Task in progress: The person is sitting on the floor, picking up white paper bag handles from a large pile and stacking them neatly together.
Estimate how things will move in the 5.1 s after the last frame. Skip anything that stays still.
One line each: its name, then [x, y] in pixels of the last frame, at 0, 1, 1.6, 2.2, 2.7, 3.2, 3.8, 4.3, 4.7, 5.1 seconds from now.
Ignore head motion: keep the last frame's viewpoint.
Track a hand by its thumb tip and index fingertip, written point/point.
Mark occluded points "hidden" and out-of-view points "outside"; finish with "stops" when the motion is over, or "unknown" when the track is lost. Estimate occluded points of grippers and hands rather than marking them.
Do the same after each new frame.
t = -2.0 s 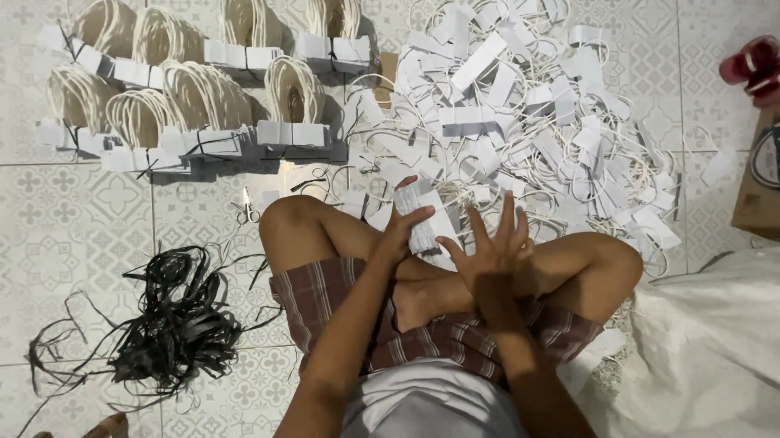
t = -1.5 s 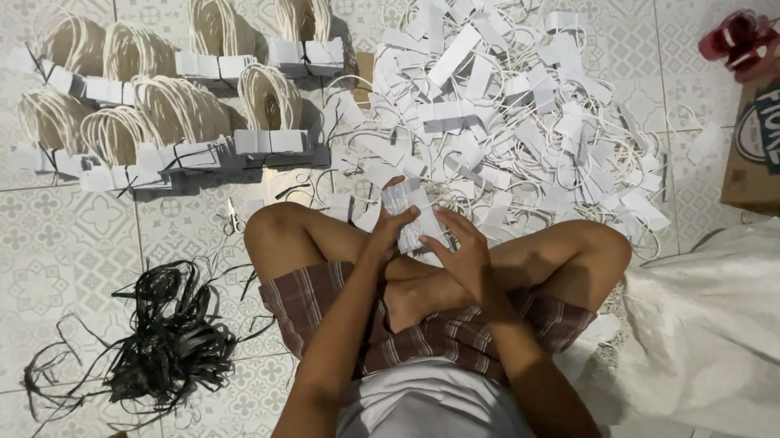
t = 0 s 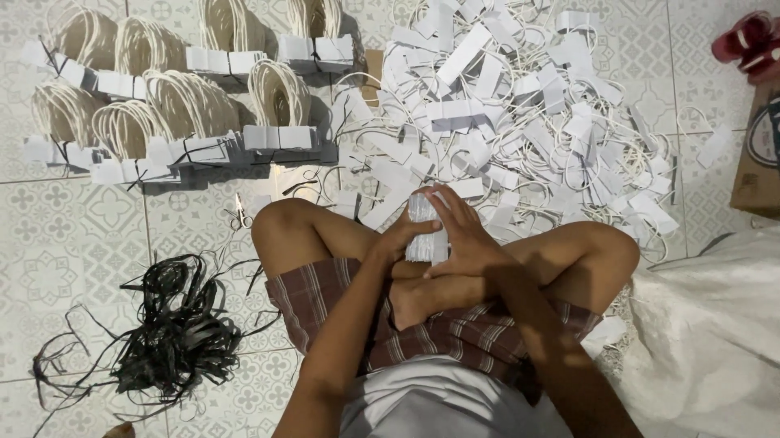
stack of white paper bag handles: [425, 227] [426, 228] [423, 227] [424, 222] [419, 219] [434, 216] [435, 215] [423, 207] [412, 203] [411, 201]
white paper bag handle: hidden hidden hidden hidden hidden [522, 179] [511, 186] [497, 192] [506, 199] [502, 205]
left hand: [444, 222]/[432, 188] [439, 222]/[434, 198] [430, 222]/[425, 195] [438, 220]/[425, 201] [428, 214]/[419, 206] [433, 208]/[440, 211] [438, 206]/[443, 207] [420, 196]/[427, 197] [400, 188]/[409, 186] [400, 188]/[410, 185]
right hand: [421, 276]/[428, 192] [418, 263]/[420, 193] [416, 263]/[419, 194] [501, 180]/[505, 153] [532, 161]/[537, 145] [527, 162]/[527, 156] [580, 168]/[570, 159] [539, 184]/[538, 171] [554, 180]/[546, 168] [528, 176]/[524, 162]

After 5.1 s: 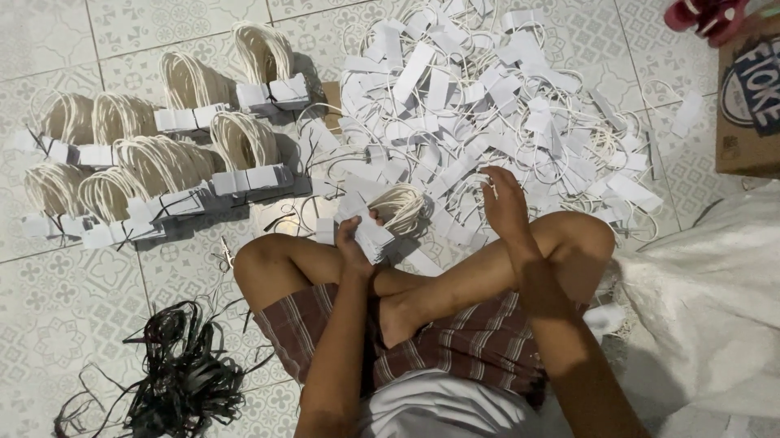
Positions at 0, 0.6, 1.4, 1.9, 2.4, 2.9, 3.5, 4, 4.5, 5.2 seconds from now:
stack of white paper bag handles: [372, 225] [377, 227] [381, 227] [387, 224] [389, 221] [398, 229] [399, 228] [404, 236] stops
white paper bag handle: [467, 214] [448, 236] [443, 229] [447, 220] [454, 212] [414, 212] [407, 212] hidden hidden hidden
left hand: [358, 214]/[369, 210] [365, 215]/[375, 213] [371, 215]/[383, 212] [385, 216]/[392, 211] [381, 214]/[391, 208] [404, 220]/[387, 197] [400, 212]/[390, 190] [419, 225]/[407, 194] [414, 221]/[401, 192] [420, 228]/[405, 196]
right hand: [485, 182]/[481, 169] [454, 255]/[440, 218] [441, 229]/[434, 212] [444, 232]/[444, 211] [451, 225]/[453, 193] [409, 232]/[407, 192] [401, 226]/[405, 205] [409, 286]/[399, 201] [402, 287]/[410, 191] [406, 276]/[419, 180]

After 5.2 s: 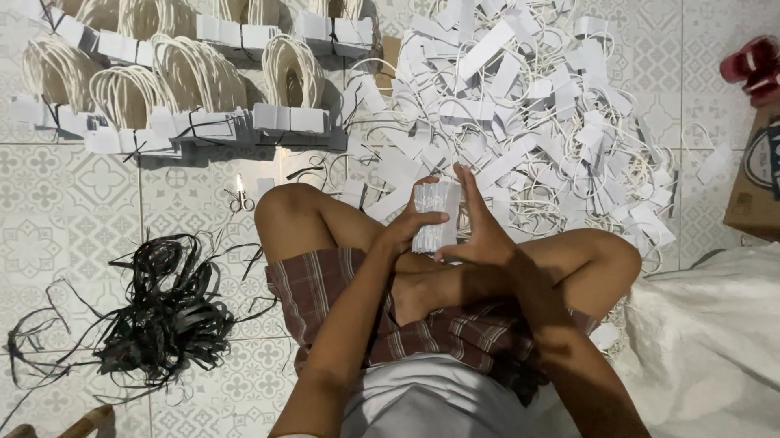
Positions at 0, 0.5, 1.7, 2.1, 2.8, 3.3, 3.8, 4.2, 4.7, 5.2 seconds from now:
stack of white paper bag handles: [435, 217] [432, 221] [427, 217] [419, 214] [424, 211] [423, 216] [421, 223] [421, 229] [430, 223] [431, 218]
small bunch of white paper bag handles: hidden hidden hidden hidden [506, 206] [516, 190] [487, 174] [475, 150] [450, 148] [440, 133]
left hand: [453, 215]/[438, 178] [450, 217]/[443, 185] [440, 213]/[429, 192] [419, 207]/[421, 206] [418, 204]/[421, 206] [417, 208]/[421, 210] [426, 219]/[428, 208] [429, 225]/[426, 208] [439, 214]/[434, 191] [437, 209]/[436, 190]
right hand: [430, 260]/[468, 166] [428, 274]/[435, 182] [426, 267]/[440, 178] [496, 213]/[508, 158] [534, 201]/[530, 201] [542, 180]/[536, 181] [505, 158]/[498, 152] [483, 134]/[475, 137] [456, 153]/[454, 150] [445, 125]/[432, 119]

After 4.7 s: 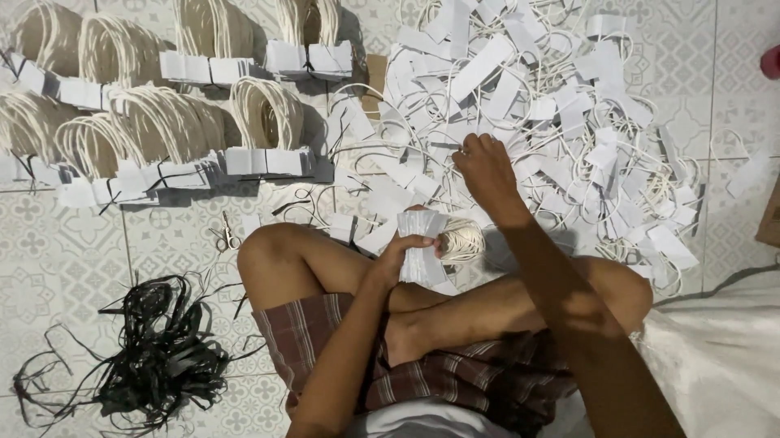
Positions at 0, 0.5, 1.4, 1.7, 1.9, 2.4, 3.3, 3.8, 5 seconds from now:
stack of white paper bag handles: [428, 246] [428, 244] [415, 234] [412, 239] [412, 239] [413, 240] [420, 242] [420, 241] [422, 235]
small bunch of white paper bag handles: [453, 158] [439, 147] [515, 169] [521, 209] [466, 234] [442, 234] [451, 237] [477, 235] [449, 277]
left hand: [436, 240]/[434, 208] [433, 236]/[435, 210] [411, 231]/[422, 217] [415, 236]/[423, 229] [412, 227]/[416, 218] [407, 227]/[417, 219] [430, 233]/[426, 212] [433, 232]/[422, 200] [432, 233]/[412, 192]
right hand: [460, 163]/[458, 160] [444, 136]/[430, 132] [555, 140]/[558, 125] [570, 170]/[579, 156] [508, 200]/[517, 187] [471, 221]/[505, 183] [442, 251]/[459, 227] [461, 248]/[479, 218] [432, 253]/[436, 248]

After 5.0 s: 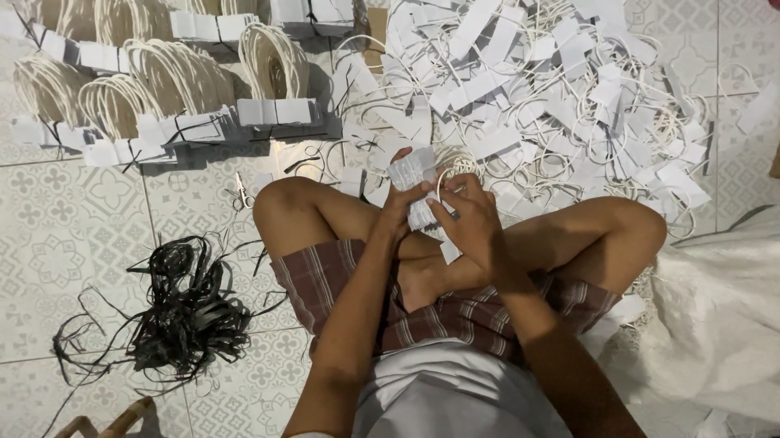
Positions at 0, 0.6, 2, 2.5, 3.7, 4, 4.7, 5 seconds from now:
stack of white paper bag handles: [420, 187] [426, 194] [416, 199] [424, 200] [428, 202] [429, 206] [414, 187] [374, 164]
small bunch of white paper bag handles: [448, 225] [473, 196] [420, 208] [450, 182] hidden hidden hidden hidden
left hand: [429, 182]/[408, 149] [435, 190]/[423, 159] [418, 193]/[420, 189] [438, 191]/[424, 161] [447, 202]/[433, 155] [448, 209]/[437, 157] [432, 179]/[425, 150] [367, 154]/[372, 150]
right hand: [431, 203]/[434, 199] [477, 143]/[473, 153] [421, 197]/[438, 213] [459, 164]/[474, 176] [426, 255]/[438, 165] [424, 242]/[434, 170] [436, 232]/[462, 147] [497, 174]/[497, 160]

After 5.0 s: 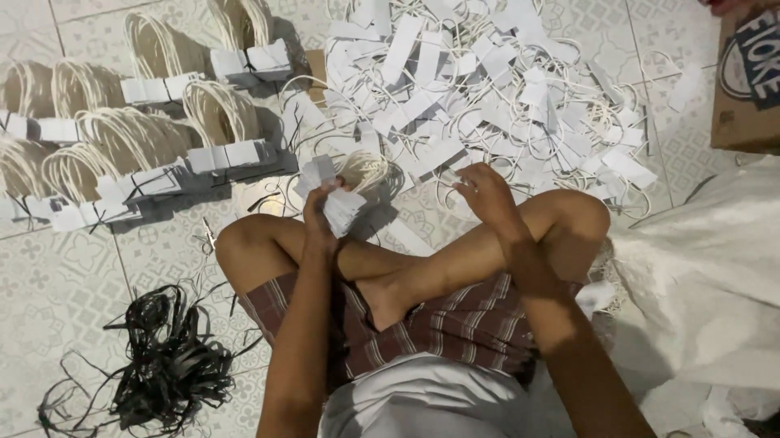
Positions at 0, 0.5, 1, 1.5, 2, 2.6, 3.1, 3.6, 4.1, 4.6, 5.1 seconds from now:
stack of white paper bag handles: [339, 193] [361, 199] [360, 197] [361, 196] [362, 199] [366, 205] [368, 208] [372, 210] stops
white paper bag handle: hidden [446, 184] [460, 170] [424, 175] [378, 186] [394, 194] [380, 202] [377, 206] hidden hidden hidden
left hand: [330, 185]/[336, 180] [356, 192]/[365, 190] [354, 192]/[362, 188] [365, 188]/[363, 176] [366, 191]/[359, 181] [369, 192]/[358, 165] [372, 199]/[359, 168] [378, 204]/[373, 181] [378, 210]/[381, 187] [374, 211]/[383, 191] [374, 213]/[379, 193]
right hand: [457, 186]/[455, 173] [449, 183]/[447, 175] [493, 150]/[485, 148] [449, 200]/[431, 210] [410, 207]/[379, 186] [398, 203]/[400, 181] [383, 209]/[377, 195] [396, 203]/[389, 186] [420, 195]/[403, 196] [417, 197]/[408, 175] [410, 224]/[402, 225]

